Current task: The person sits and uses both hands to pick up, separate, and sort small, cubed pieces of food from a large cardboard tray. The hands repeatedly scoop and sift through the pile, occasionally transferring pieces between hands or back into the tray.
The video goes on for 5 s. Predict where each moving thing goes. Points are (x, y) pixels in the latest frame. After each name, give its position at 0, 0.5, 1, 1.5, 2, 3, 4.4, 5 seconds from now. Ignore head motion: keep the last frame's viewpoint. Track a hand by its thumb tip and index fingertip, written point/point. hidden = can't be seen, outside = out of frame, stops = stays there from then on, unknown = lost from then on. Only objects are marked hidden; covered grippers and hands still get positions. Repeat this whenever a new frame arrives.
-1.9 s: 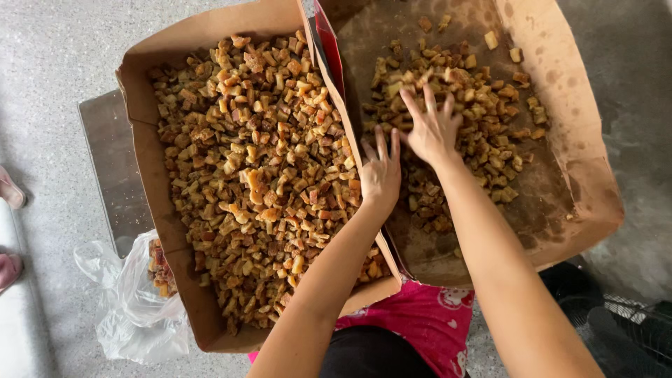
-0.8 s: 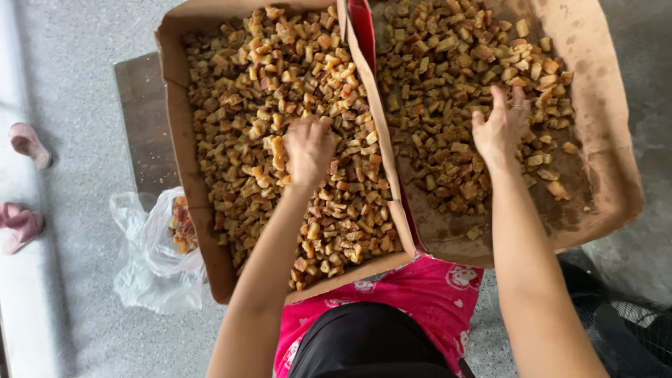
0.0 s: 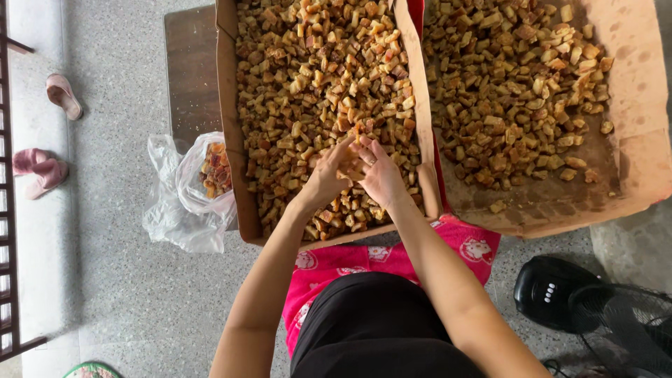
handful of fried food cubes: (354, 165) (357, 161) (347, 161) (338, 162) (345, 162) (351, 166) (361, 166) (363, 169)
left hand: (348, 179)/(355, 138) (354, 167)/(350, 146) (341, 163)/(337, 149) (318, 149)/(331, 148) (323, 149)/(331, 145) (328, 149)/(340, 149) (347, 165)/(351, 148) (348, 168)/(352, 158)
right hand: (377, 142)/(360, 141) (375, 147)/(354, 140) (358, 156)/(345, 160) (353, 165)/(346, 155) (357, 161)/(353, 152) (363, 156)/(354, 158) (372, 149)/(361, 149) (375, 146)/(363, 153)

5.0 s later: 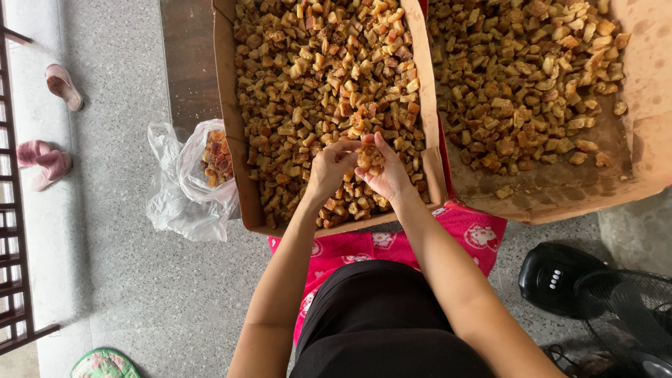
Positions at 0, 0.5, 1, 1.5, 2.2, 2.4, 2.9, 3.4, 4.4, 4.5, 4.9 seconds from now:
handful of fried food cubes: (370, 156) (375, 152) (358, 148) (356, 159) (362, 160) (360, 161) (365, 159) (401, 139) hidden hidden hidden
handful of fried food cubes: hidden hidden hidden hidden hidden hidden hidden hidden (359, 147) (367, 145) (379, 146)
left hand: (355, 155)/(359, 145) (359, 156)/(365, 151) (342, 148)/(345, 137) (349, 149)/(351, 135) (355, 142)/(357, 131) (353, 143)/(356, 137) (333, 131)/(340, 127) (331, 151)/(326, 133) (367, 161)/(364, 136) (378, 152)/(381, 124) (363, 122)/(375, 110)
right hand: (383, 133)/(369, 140) (388, 133)/(374, 138) (357, 151)/(355, 140) (362, 148)/(353, 149) (367, 143)/(358, 152) (360, 149)/(352, 153) (374, 139)/(354, 141) (430, 116)/(405, 124) (399, 120)/(372, 118) (405, 121)/(371, 118) (406, 119)/(375, 115)

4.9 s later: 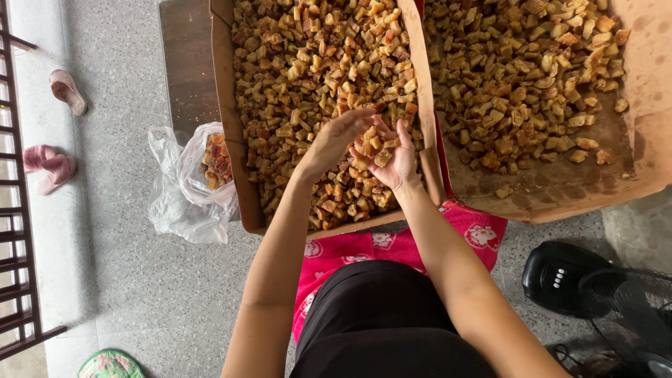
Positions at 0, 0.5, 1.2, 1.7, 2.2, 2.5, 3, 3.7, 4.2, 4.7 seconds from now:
handful of fried food cubes: (377, 146) (399, 136) (393, 136) (384, 147) (388, 143) (393, 137) (397, 139) (391, 142) (391, 143) (386, 143)
left hand: (360, 123)/(372, 111) (373, 135)/(377, 95) (346, 187)/(344, 168) (367, 144)/(390, 126) (360, 138)/(384, 111) (360, 140)/(372, 133) (364, 194)/(355, 177) (382, 124)/(392, 119) (381, 129)/(381, 124) (360, 125)/(365, 121)
right hand: (403, 119)/(372, 116) (420, 118)/(406, 113) (415, 118)/(394, 110) (410, 121)/(379, 113) (409, 120)/(383, 116) (416, 117)/(394, 112) (419, 119)/(404, 108) (408, 123)/(381, 114) stops

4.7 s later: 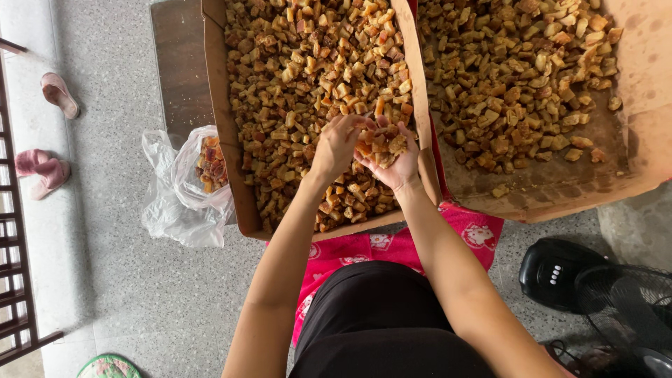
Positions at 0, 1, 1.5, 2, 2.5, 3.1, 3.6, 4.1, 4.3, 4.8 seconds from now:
handful of fried food cubes: (382, 145) (506, 104) hidden hidden hidden hidden hidden hidden hidden hidden
small browned food piece: hidden hidden (351, 129) (222, 144) hidden hidden hidden hidden hidden hidden
handful of fried food cubes: hidden hidden hidden hidden hidden hidden (359, 153) (372, 149) stops
left hand: (356, 127)/(362, 123) (362, 118)/(368, 109) (344, 119)/(356, 113) (248, 147)/(253, 137) (263, 141)/(263, 130) (345, 185)/(330, 156) (330, 170)/(333, 154) (373, 130)/(376, 123) (358, 128)/(358, 120) (364, 213)/(359, 178)
right hand: (401, 123)/(381, 117) (529, 82)/(532, 74) (479, 93)/(491, 78) (366, 146)/(372, 127) (390, 128)/(390, 121) (339, 180)/(348, 157) (356, 156)/(352, 151) (390, 122)/(360, 122) (390, 125)/(368, 119) (393, 124)/(374, 114)

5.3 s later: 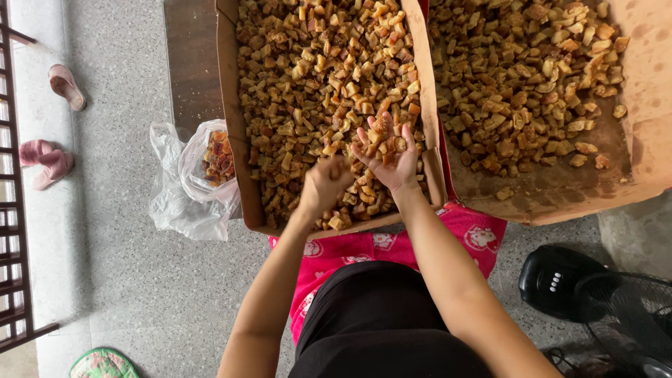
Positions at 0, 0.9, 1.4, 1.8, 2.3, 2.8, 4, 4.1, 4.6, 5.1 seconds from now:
handful of fried food cubes: (383, 144) (383, 148) (388, 144) (382, 149) (384, 147) (424, 116) hidden hidden hidden hidden
left hand: (349, 172)/(349, 168) (334, 118)/(341, 106) (324, 156)/(327, 150) (370, 148)/(385, 128) (326, 143)/(332, 121) (307, 144)/(268, 109) (374, 137)/(374, 128) (377, 129)/(376, 120) (352, 154)/(356, 142) (345, 146)/(350, 143)
right hand: (406, 126)/(387, 114) (403, 128)/(384, 120) (413, 125)/(395, 116) (401, 129)/(372, 122) (405, 128)/(388, 119) (448, 97)/(434, 93) (382, 138)/(362, 142) (393, 133)/(365, 131) (398, 129)/(375, 120) (379, 135)/(362, 139)

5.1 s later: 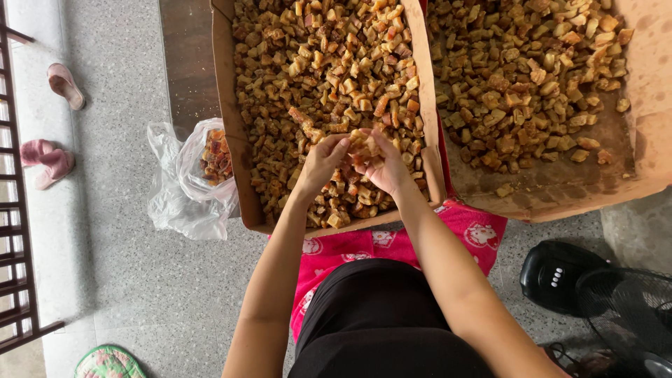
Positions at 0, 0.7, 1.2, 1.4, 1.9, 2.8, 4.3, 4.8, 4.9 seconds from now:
handful of fried food cubes: (362, 148) (357, 147) (354, 150) (354, 151) (369, 150) (390, 142) hidden hidden hidden
left hand: (345, 142)/(350, 139) (331, 135)/(346, 138) (335, 134)/(348, 143) (341, 140)/(349, 141) (330, 140)/(339, 131) (347, 177)/(348, 152) (360, 135)/(363, 124) (345, 177)/(344, 164) (340, 171)/(344, 160)
right hand: (379, 130)/(362, 135) (369, 144)/(359, 138) (358, 149)/(355, 143) (362, 146)/(357, 138) (379, 138)/(371, 130) (418, 124)/(392, 123) (394, 127)/(376, 119) (409, 122)/(392, 119) (409, 123)/(391, 118)

